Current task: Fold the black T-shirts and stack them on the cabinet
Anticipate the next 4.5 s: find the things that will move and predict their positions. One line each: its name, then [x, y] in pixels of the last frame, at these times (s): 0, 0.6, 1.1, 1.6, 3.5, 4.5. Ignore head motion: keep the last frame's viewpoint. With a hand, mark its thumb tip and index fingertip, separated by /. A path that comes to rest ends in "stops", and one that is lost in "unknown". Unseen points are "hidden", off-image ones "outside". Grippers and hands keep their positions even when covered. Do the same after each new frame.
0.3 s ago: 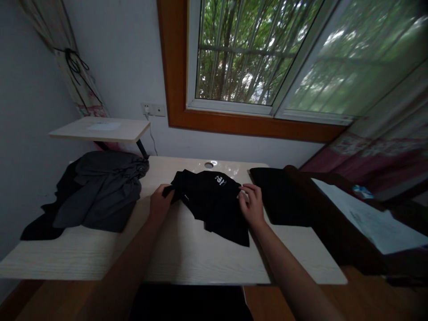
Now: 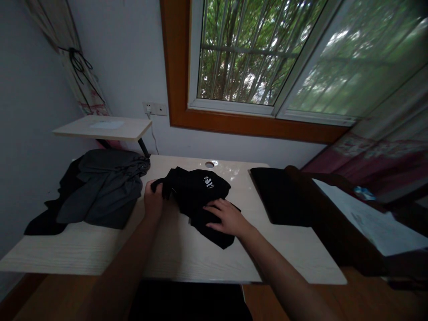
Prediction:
black T-shirt with white lettering: [199, 198] [200, 203] [200, 210] [196, 232] [191, 212] [192, 209]
left hand: [161, 183]/[159, 181] [163, 182]/[153, 174] [164, 182]/[156, 175] [168, 181]/[166, 173] [159, 180]/[157, 179] [168, 185]/[169, 178]
right hand: [210, 223]/[205, 209] [222, 206]/[215, 202] [192, 200]/[188, 191] [183, 191]/[182, 179] [232, 180]/[233, 180] [238, 182]/[236, 176]

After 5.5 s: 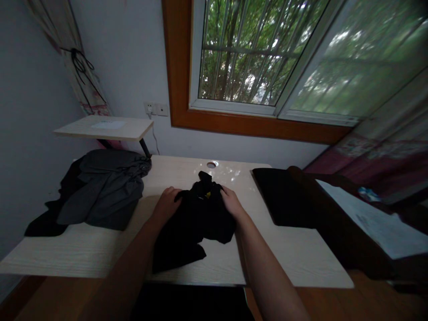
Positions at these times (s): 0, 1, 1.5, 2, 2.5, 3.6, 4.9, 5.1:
left hand: [181, 198]/[185, 191] [173, 188]/[175, 178] [182, 193]/[184, 181] [173, 186]/[176, 180] [174, 187]/[177, 181] stops
right hand: [219, 189]/[213, 188] [226, 183]/[219, 183] [218, 186]/[217, 188] [222, 185]/[217, 187] [222, 184]/[217, 186] [223, 184]/[218, 187] [222, 186]/[217, 188] [220, 188]/[216, 190]

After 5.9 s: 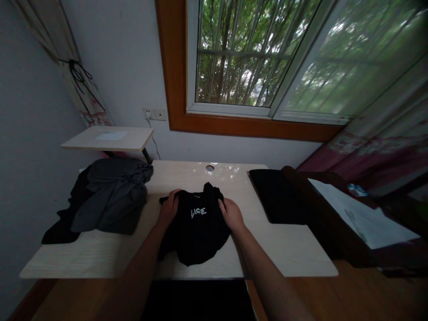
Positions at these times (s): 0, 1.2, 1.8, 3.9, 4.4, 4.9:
black T-shirt with white lettering: [195, 225] [195, 232] [200, 233] [198, 200] [197, 197] [199, 194]
right hand: [219, 201]/[218, 205] [222, 208]/[221, 215] [242, 204]/[234, 202] [227, 188]/[224, 182] [211, 214]/[209, 209] [230, 189]/[224, 188]

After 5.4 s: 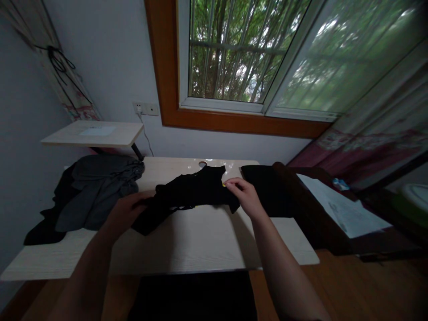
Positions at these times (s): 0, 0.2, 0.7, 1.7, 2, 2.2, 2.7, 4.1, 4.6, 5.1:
black T-shirt with white lettering: [190, 192] [193, 216] [194, 227] [192, 229] [194, 227] [196, 227] [193, 227] [190, 234] [189, 238] [189, 232]
left hand: [147, 207]/[152, 203] [148, 239]/[156, 234] [178, 207]/[177, 198] [173, 203]/[173, 202] [181, 206]/[179, 205] [180, 206]/[177, 202] [179, 200]/[176, 197] [160, 218]/[164, 216] [177, 202]/[179, 198] [180, 194]/[181, 184]
right hand: [227, 185]/[225, 186] [230, 201]/[224, 199] [215, 203]/[210, 199] [201, 210]/[196, 207] [216, 202]/[219, 194] [230, 199]/[237, 193] [207, 204]/[204, 195] [213, 223]/[211, 221] [200, 199]/[197, 195] [203, 193]/[200, 185]

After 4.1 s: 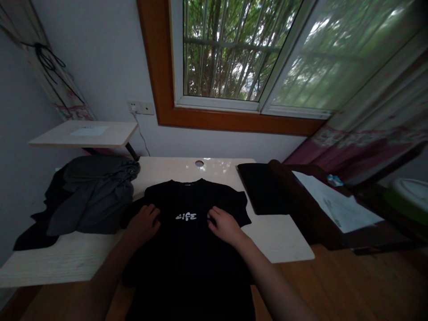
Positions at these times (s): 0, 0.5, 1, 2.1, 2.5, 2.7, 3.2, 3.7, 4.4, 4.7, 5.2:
left hand: [156, 219]/[160, 216] [173, 202]/[175, 198] [176, 194]/[177, 184] [169, 188]/[168, 178] [180, 190]/[179, 180] [184, 193]/[183, 184] [180, 190]/[178, 181] [172, 188]/[169, 179] [167, 189]/[167, 179] [167, 192]/[170, 184] [185, 211]/[184, 199]
right hand: [210, 222]/[208, 220] [197, 199]/[193, 194] [199, 192]/[196, 184] [237, 192]/[238, 189] [252, 187]/[247, 183] [222, 187]/[221, 180] [201, 191]/[205, 181] [205, 189]/[209, 179] [210, 188]/[213, 178] [214, 188]/[214, 181] [217, 194]/[217, 188]

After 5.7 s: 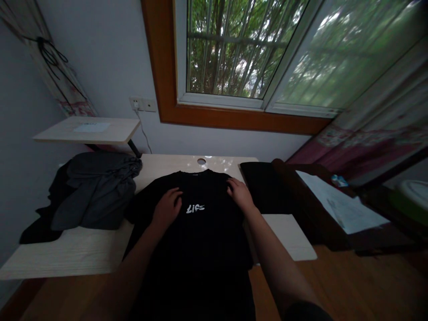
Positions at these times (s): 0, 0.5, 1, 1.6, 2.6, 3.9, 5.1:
black T-shirt with white lettering: [194, 225] [193, 221] [194, 220] [193, 221] [189, 217] stops
left hand: [179, 199]/[182, 193] [142, 199]/[139, 197] [137, 179]/[138, 173] [177, 185]/[175, 177] [167, 176]/[167, 167] [169, 173]/[169, 165] [175, 173]/[173, 166]
right hand: [229, 188]/[226, 181] [230, 185]/[225, 177] [228, 185]/[225, 178] [205, 183]/[206, 176] [211, 175]/[211, 169] [236, 178]/[236, 176] [246, 171]/[246, 165]

